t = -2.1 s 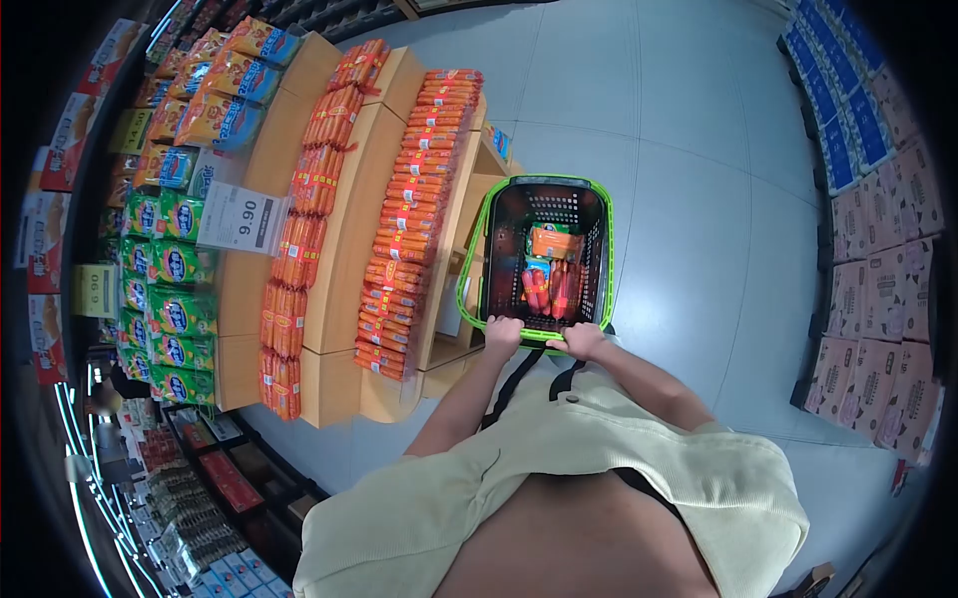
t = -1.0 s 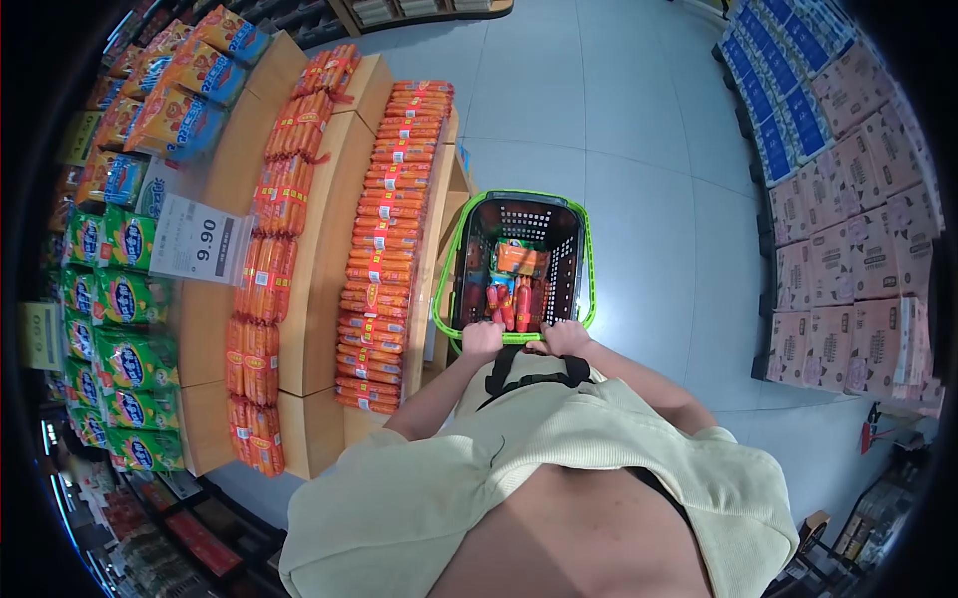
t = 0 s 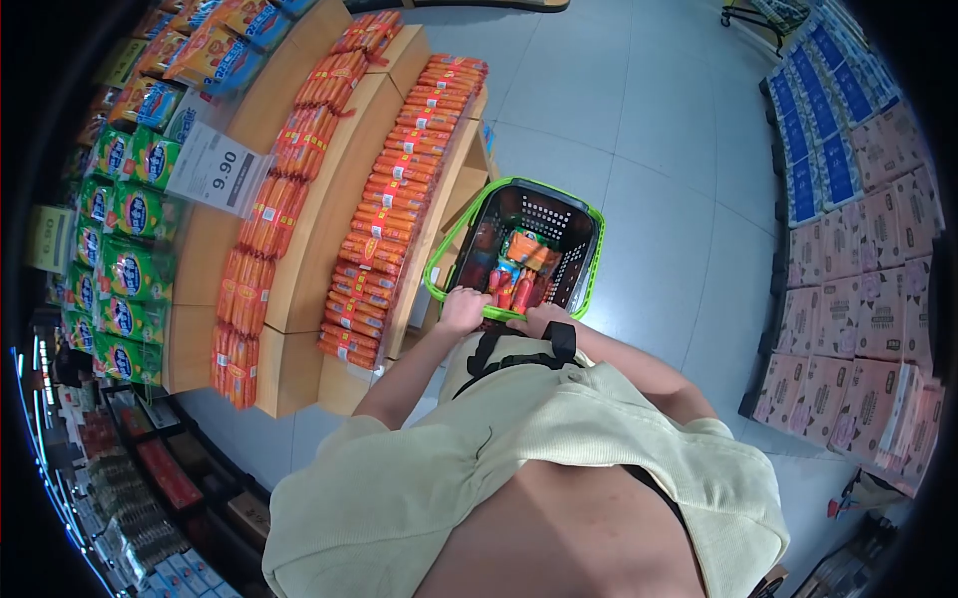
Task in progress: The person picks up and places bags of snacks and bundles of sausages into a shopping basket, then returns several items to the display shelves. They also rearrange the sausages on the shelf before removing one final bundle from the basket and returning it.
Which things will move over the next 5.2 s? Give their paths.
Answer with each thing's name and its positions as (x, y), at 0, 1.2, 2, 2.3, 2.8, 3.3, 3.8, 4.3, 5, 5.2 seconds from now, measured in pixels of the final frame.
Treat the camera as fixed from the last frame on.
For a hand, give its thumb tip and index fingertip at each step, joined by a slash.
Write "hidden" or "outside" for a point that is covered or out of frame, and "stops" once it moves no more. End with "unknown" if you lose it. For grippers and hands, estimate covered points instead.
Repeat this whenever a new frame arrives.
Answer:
black shopping basket with green rim: (522, 254) (551, 226) (541, 238) stops
left hand: (483, 310)/(487, 307) (519, 276)/(517, 265) (492, 298)/(490, 291) (473, 318)/(469, 317) (460, 347)/(456, 347) (466, 345)/(461, 348) (523, 356)/(516, 360) (564, 326)/(559, 334) (608, 242)/(604, 250) (629, 266)/(626, 274)
right hand: (508, 326)/(535, 326) (540, 284)/(561, 287) (560, 318)/(566, 315) (577, 321)/(580, 327) (580, 340)/(583, 346) (602, 362)/(600, 366) (647, 402)/(645, 406) (676, 344)/(675, 347) (722, 238)/(722, 242) (725, 199)/(725, 205)

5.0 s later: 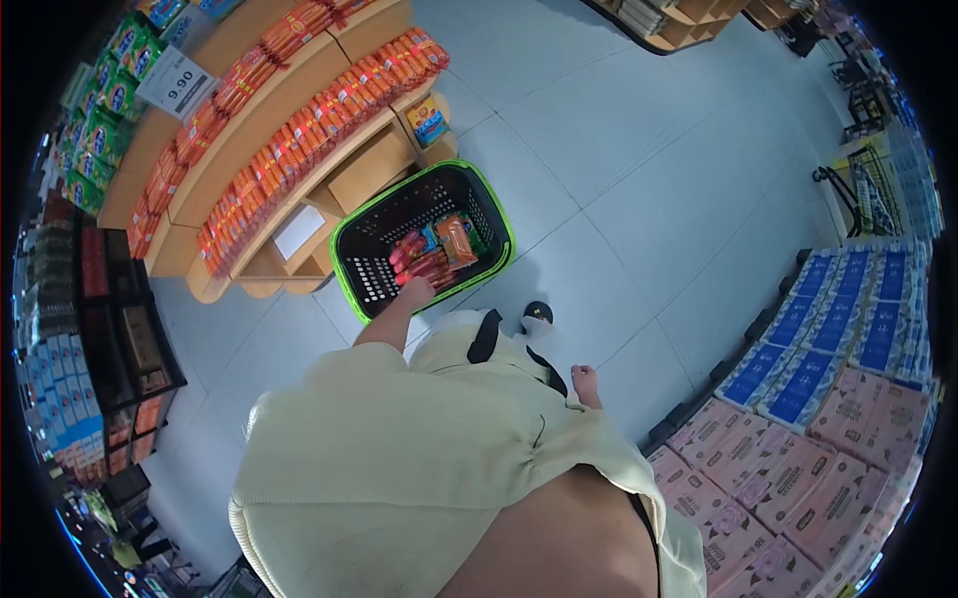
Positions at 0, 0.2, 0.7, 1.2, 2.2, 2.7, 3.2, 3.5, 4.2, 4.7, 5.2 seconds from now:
orange snack bag with lion picture: (455, 241) (455, 241) (455, 241) (455, 241) (455, 241) (448, 240) (447, 221) (450, 211) (489, 88) (503, 103) (463, 117)
left hand: (434, 292)/(429, 297) (439, 326)/(435, 330) (454, 331)/(458, 339) (484, 280)/(486, 285) (461, 251)/(470, 254) (450, 255)/(459, 252) (455, 209)/(467, 211) (448, 208)/(437, 211) (545, 123)/(500, 109) (525, 130)/(471, 103) (469, 153)/(420, 134)
right hand: (574, 366)/(576, 369) (609, 333)/(607, 337) (564, 229)/(568, 234) (543, 220)/(547, 219) (447, 208)/(453, 207) (448, 218)/(452, 209) (450, 221)/(441, 216) (494, 224)/(483, 223) (558, 116)/(508, 109) (525, 144)/(493, 138) (478, 167)/(449, 163)

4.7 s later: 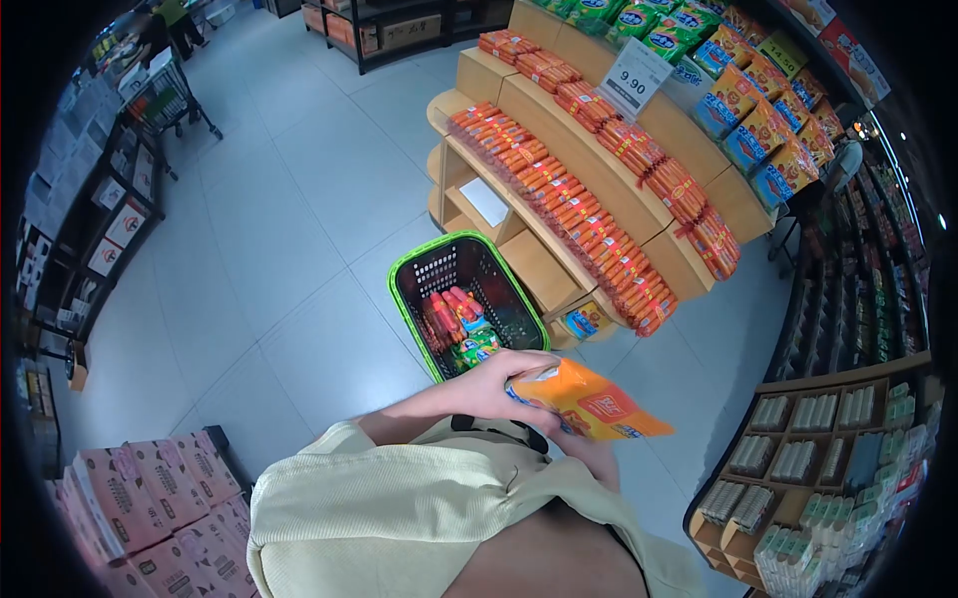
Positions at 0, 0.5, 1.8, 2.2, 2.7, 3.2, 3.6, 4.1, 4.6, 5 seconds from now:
orange snack bag with lion picture: (581, 401) (567, 370) (628, 246) (596, 202) (671, 143) (706, 44) (698, 66) (699, 64) (696, 66) (704, 77)
left hand: (548, 423)/(571, 377) (525, 379)/(543, 336) (638, 238)/(630, 217) (615, 195)/(607, 175) (668, 134)/(666, 117) (694, 51)/(689, 30) (697, 78)/(702, 60) stops
right hand: (542, 422)/(549, 394) (518, 385)/(524, 358) (612, 260)/(603, 243) (604, 213)/(601, 192) (692, 136)/(701, 120) (722, 47)/(733, 43) (732, 52)/(736, 52) (724, 52)/(726, 53) (729, 58)/(729, 58) (750, 50)/(751, 50)

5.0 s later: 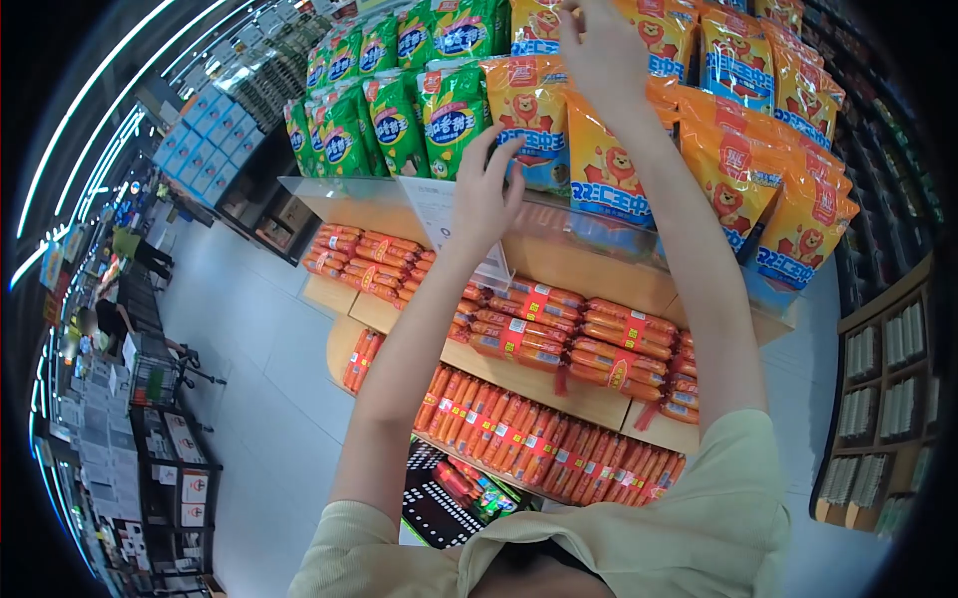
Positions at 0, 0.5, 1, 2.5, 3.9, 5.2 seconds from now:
left hand: (518, 171)/(515, 138) (440, 492)/(440, 487) (453, 585)/(454, 581) outside (485, 581)/(487, 582) (497, 518)/(485, 507)
right hand: (571, 13)/(573, 8) (588, 447)/(583, 446) outside/(440, 589) (639, 571)/(639, 571) (523, 579)/(526, 576) (494, 503)/(501, 499)

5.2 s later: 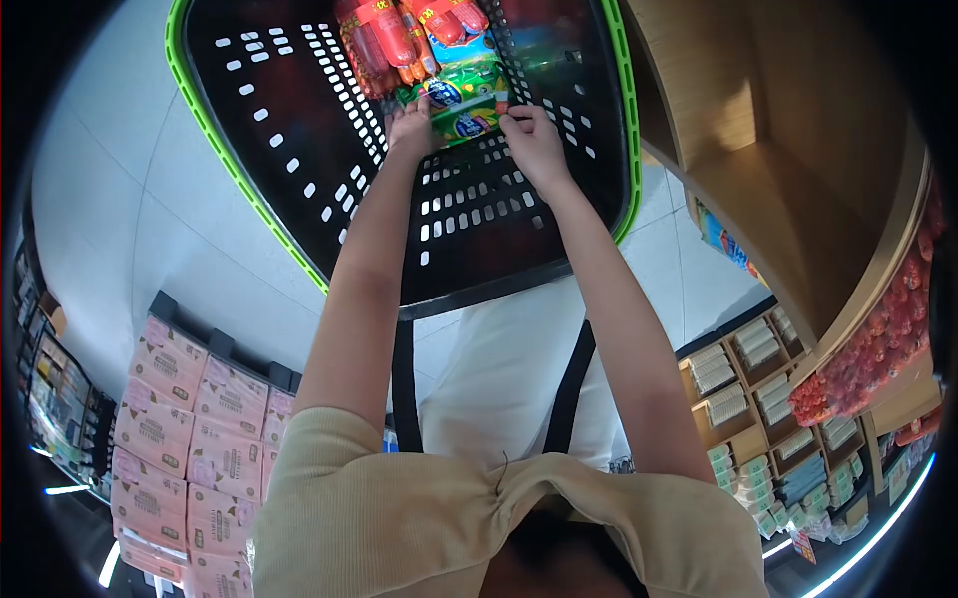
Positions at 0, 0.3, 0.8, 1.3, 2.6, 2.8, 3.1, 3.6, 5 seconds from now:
green snack bag with corn picture: (465, 124) (478, 134) (564, 597) outside hidden hidden hidden hidden hidden
left hand: (442, 146)/(424, 109) (455, 164)/(451, 161) outside outside unknown
right hand: (498, 120)/(511, 115) (512, 176)/(516, 165) (632, 577)/(567, 536) outside unknown

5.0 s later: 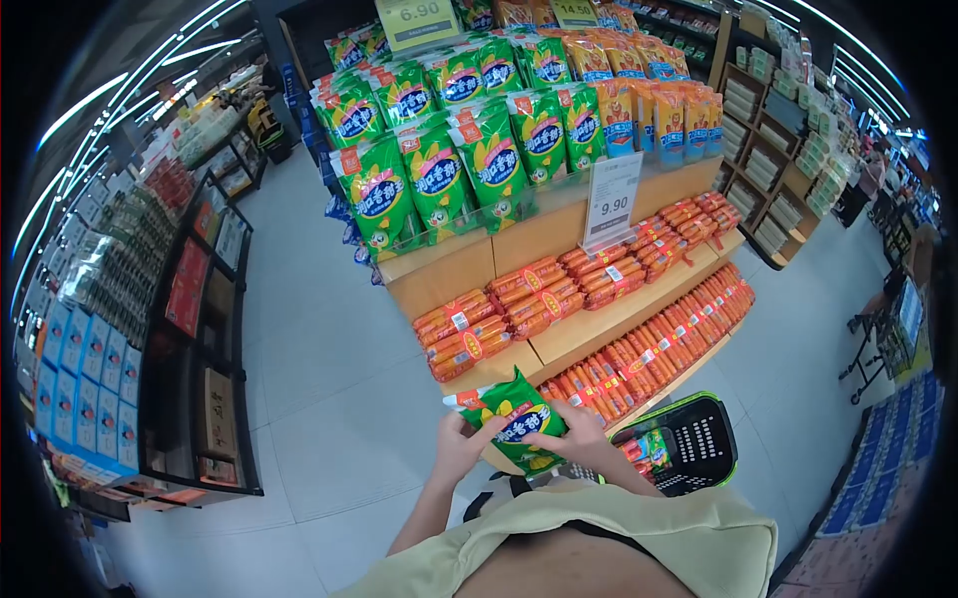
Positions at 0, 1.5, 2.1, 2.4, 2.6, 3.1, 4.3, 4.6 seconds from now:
green snack bag with corn picture: (516, 423) (545, 139) stops
left hand: (502, 420)/(499, 402) (547, 150)/(541, 132) (562, 198)/(562, 170) (561, 202)/(561, 171) (552, 207)/(560, 170) (520, 425)/(524, 414) (551, 495)/(551, 488) (582, 531)/(584, 522)
right hand: (527, 442)/(540, 412) (547, 154)/(568, 136) (563, 153)/(569, 153) (559, 154)/(565, 154) (562, 156)/(574, 144) (542, 363)/(536, 348) (558, 468)/(550, 461) (615, 522)/(608, 515)

